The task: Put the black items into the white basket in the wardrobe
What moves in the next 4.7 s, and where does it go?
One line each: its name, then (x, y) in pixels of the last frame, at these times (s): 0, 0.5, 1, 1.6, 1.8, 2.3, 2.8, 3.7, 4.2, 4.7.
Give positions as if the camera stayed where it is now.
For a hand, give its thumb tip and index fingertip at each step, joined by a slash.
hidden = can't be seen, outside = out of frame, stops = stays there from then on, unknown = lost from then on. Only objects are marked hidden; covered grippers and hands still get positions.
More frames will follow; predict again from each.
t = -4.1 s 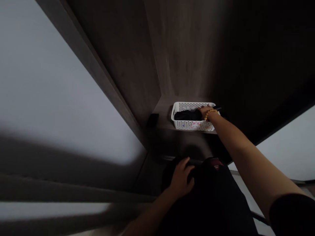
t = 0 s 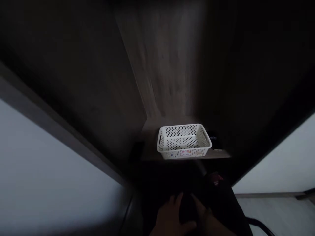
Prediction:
bundle of black cloth items: (187, 208) (200, 190) (198, 176) outside outside outside outside hidden hidden hidden
white sliding wardrobe door with wood stripe: (285, 161) (285, 161) (285, 161) (285, 161) (285, 161) outside outside outside outside outside
left hand: (189, 231)/(181, 194) (166, 215)/(178, 180) (176, 186)/(175, 166) outside outside outside outside (252, 220)/(252, 193) (265, 157)/(281, 132) (289, 152)/(297, 121)

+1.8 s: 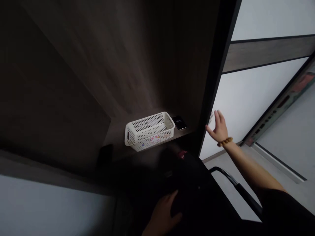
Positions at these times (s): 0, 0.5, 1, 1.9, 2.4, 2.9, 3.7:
bundle of black cloth items: (181, 203) (184, 215) (189, 214) hidden hidden hidden hidden
white sliding wardrobe door with wood stripe: (258, 88) (255, 90) (243, 89) (244, 92) (246, 88) (227, 90) (231, 88)
left hand: (179, 218)/(178, 193) (183, 224)/(184, 208) (189, 229)/(186, 208) (190, 162)/(189, 146) (193, 120)/(195, 102) (200, 113)/(195, 91) (188, 109)/(175, 92)
right hand: (206, 126)/(212, 111) (200, 124)/(210, 109) (191, 129)/(202, 112) (186, 140)/(186, 126) (236, 97)/(254, 75) (227, 102)/(235, 87) (241, 102)/(243, 87)

